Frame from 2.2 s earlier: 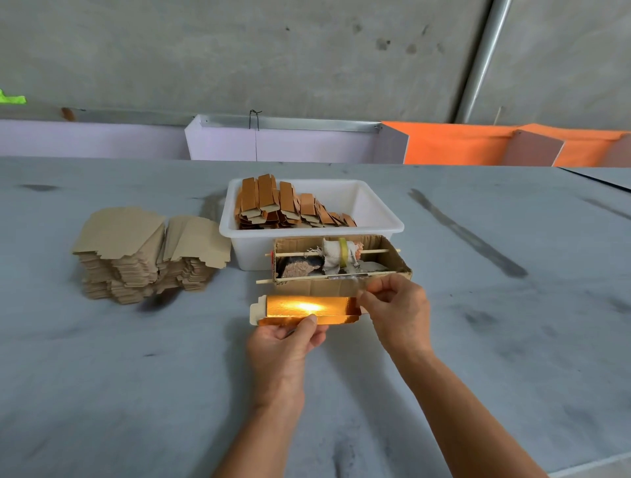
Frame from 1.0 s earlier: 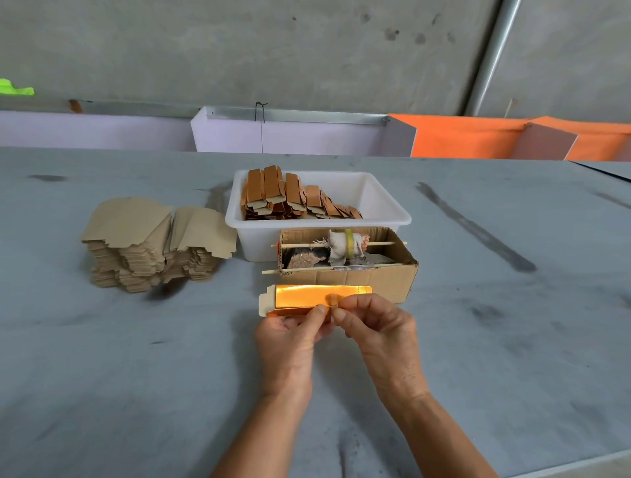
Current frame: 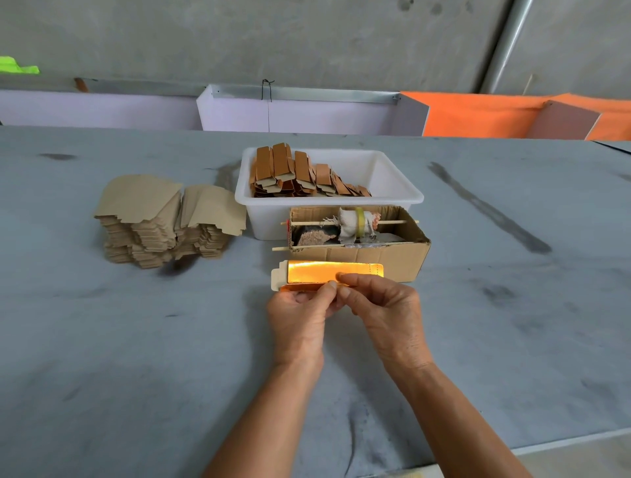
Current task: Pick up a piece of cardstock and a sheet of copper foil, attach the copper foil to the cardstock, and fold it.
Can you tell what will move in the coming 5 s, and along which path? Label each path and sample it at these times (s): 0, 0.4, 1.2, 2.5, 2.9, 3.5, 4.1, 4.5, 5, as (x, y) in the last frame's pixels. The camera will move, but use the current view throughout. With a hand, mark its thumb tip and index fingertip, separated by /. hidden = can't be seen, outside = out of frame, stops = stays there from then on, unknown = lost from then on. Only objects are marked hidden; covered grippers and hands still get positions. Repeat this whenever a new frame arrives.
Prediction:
copper foil cardstock box blank: (328, 274) (327, 275) (334, 280) (341, 285) (341, 284) (348, 285) (354, 290) (349, 289) (346, 287)
left hand: (334, 285)/(332, 275) (335, 285)/(334, 276) (345, 280)/(334, 277) (354, 285)/(330, 274) (353, 282)/(338, 278) (360, 285)/(349, 281) (359, 304)/(360, 301) (350, 297)/(348, 300) (316, 287)/(314, 291)
right hand: (338, 290)/(338, 276) (336, 289)/(336, 275) (347, 298)/(343, 278) (356, 300)/(367, 298) (356, 291)/(381, 290) (353, 295)/(364, 295) (357, 298)/(374, 299) (358, 296)/(373, 301) (362, 289)/(370, 292)

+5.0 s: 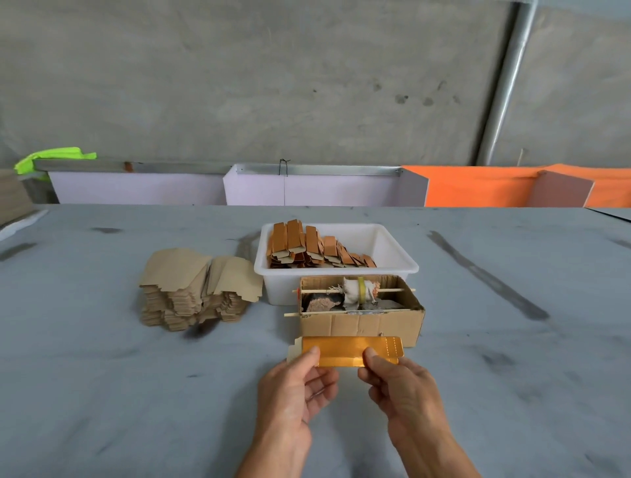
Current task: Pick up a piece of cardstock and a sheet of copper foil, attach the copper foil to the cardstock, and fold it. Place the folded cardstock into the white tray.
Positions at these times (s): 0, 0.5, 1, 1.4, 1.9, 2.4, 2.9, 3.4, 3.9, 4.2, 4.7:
copper foil cardstock box blank: (346, 351) (319, 316) (312, 271) (328, 221) (329, 234) hidden hidden hidden hidden hidden hidden
copper foil cardstock box blank: (238, 278) (238, 278) (238, 278) (238, 278) (238, 278) (238, 278) (240, 267) (226, 266) (230, 269) (265, 285) (349, 340)
left hand: (320, 351)/(318, 355) (302, 342)/(294, 340) (293, 290)/(291, 281) (308, 245)/(315, 233) (300, 247)/(303, 233) (233, 279)/(239, 253) (187, 322)/(187, 290) (189, 326)/(193, 298) (195, 308)/(195, 293) (221, 264)/(213, 261) (312, 343)/(315, 344)
right hand: (360, 354)/(367, 356) (318, 317)/(318, 319) (319, 272)/(318, 274) (334, 234)/(339, 228) (345, 236)/(339, 239) (259, 239)/(260, 238) (219, 298)/(216, 295) (227, 325)/(214, 309) (237, 255)/(233, 262) (281, 251)/(282, 260) (384, 338)/(381, 337)

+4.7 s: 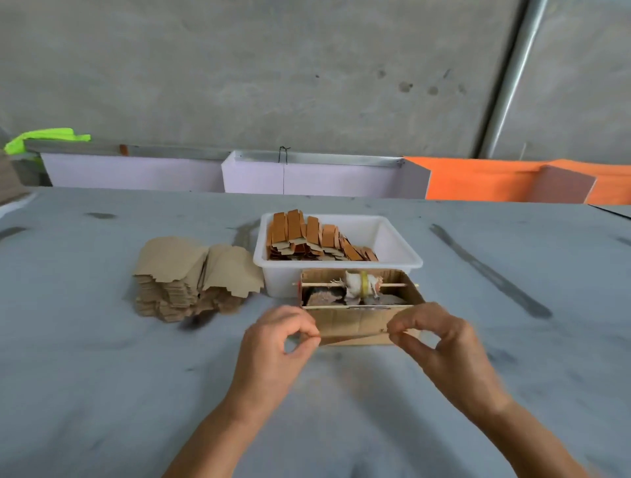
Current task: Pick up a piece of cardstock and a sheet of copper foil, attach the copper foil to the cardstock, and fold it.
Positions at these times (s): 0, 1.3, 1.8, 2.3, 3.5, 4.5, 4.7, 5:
copper foil cardstock box blank: (353, 337) (361, 389) (366, 391) (362, 388) (361, 398) (351, 401) (352, 402) (359, 402)
left hand: (315, 341)/(318, 342) (330, 402)/(318, 404) (339, 435)/(343, 445) (338, 451)/(347, 451) (343, 382)/(338, 371) (330, 398)/(337, 393) (315, 427)/(324, 415) (344, 378)/(359, 364)
right hand: (390, 337)/(388, 336) (397, 410)/(402, 407) (395, 410)/(390, 403) (397, 424)/(379, 433) (378, 375)/(368, 352) (387, 396)/(384, 401) (397, 415)/(392, 417) (390, 433)/(379, 422)

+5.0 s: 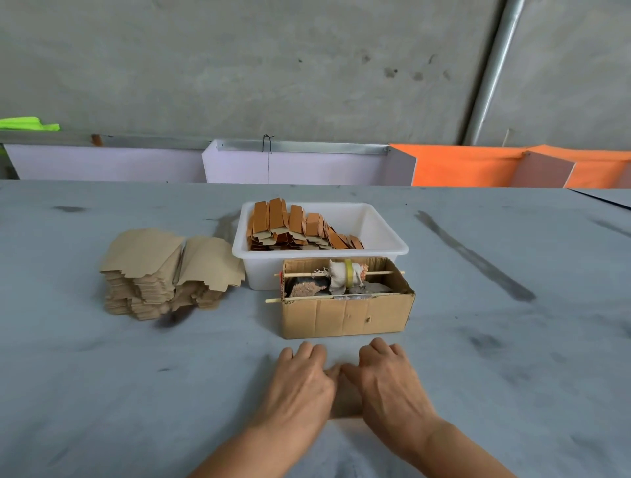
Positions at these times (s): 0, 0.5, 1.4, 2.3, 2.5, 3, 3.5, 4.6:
copper foil cardstock box blank: (344, 392) (345, 394) (350, 378) (353, 326) (348, 323) (342, 311) (350, 318) (359, 354)
left hand: (329, 369)/(344, 354) (306, 370)/(318, 367) (314, 366)/(317, 365) (330, 330)/(330, 336) (324, 326)/(325, 332) (316, 317)/(317, 328) (327, 329)/(323, 334) (338, 367)/(330, 350)
right hand: (376, 423)/(364, 412) (391, 389)/(363, 383) (401, 390)/(397, 319) (388, 334)/(384, 344) (384, 333)/(380, 341) (383, 321)/(378, 329) (385, 342)/(391, 338) (381, 377)/(387, 348)

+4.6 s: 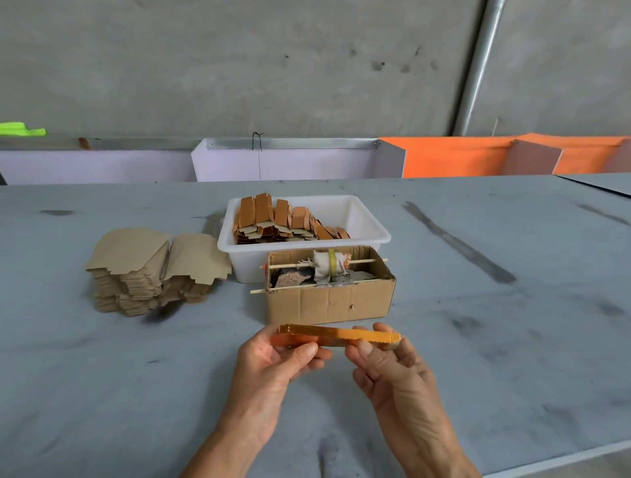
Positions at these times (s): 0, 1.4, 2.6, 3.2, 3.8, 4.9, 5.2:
copper foil cardstock box blank: (337, 336) (344, 350) (318, 337) (313, 321) (311, 311) stops
left hand: (317, 350)/(310, 334) (324, 364)/(322, 342) (306, 337)/(298, 342) (316, 327)/(312, 325) (308, 315)/(306, 319) (306, 311)/(306, 315) (306, 311)/(307, 313)
right hand: (356, 356)/(365, 329) (352, 363)/(347, 359) (341, 341)/(331, 347) (336, 330)/(340, 337) (343, 319)/(335, 324) (345, 274)/(353, 270) (341, 282)/(348, 276)

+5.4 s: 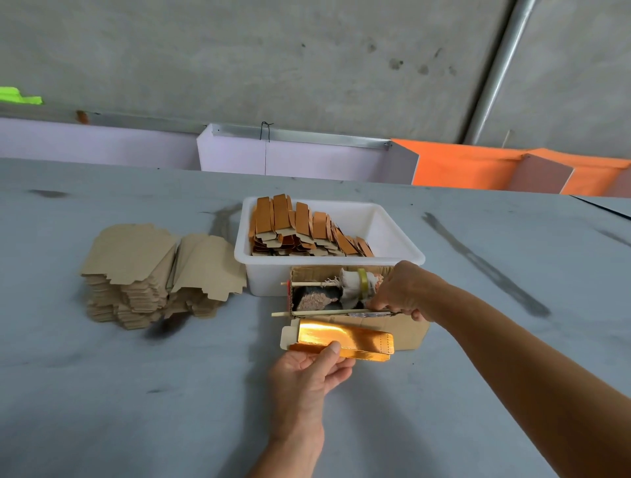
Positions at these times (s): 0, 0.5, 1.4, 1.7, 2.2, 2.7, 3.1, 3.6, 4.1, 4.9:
copper foil cardstock box blank: (338, 339) (340, 340) (342, 340) (341, 336) (347, 338) (345, 337) (345, 337) (344, 337) (344, 338) (352, 348)
left hand: (337, 344)/(337, 346) (339, 345)/(338, 349) (340, 345)/(342, 347) (340, 341)/(340, 338) (345, 341)/(344, 342) (345, 341)/(341, 340) (345, 340)/(341, 338) (347, 343)/(344, 338) (349, 344)/(346, 348) (354, 354)/(360, 355)
right hand: (370, 309)/(381, 305) (360, 303)/(376, 294) (380, 306)/(381, 296) (379, 303)/(382, 289) (369, 303)/(377, 289) (374, 324)/(384, 328) (374, 323)/(384, 325) (378, 335)/(386, 335) (373, 338)/(384, 339) (361, 370)/(364, 369)

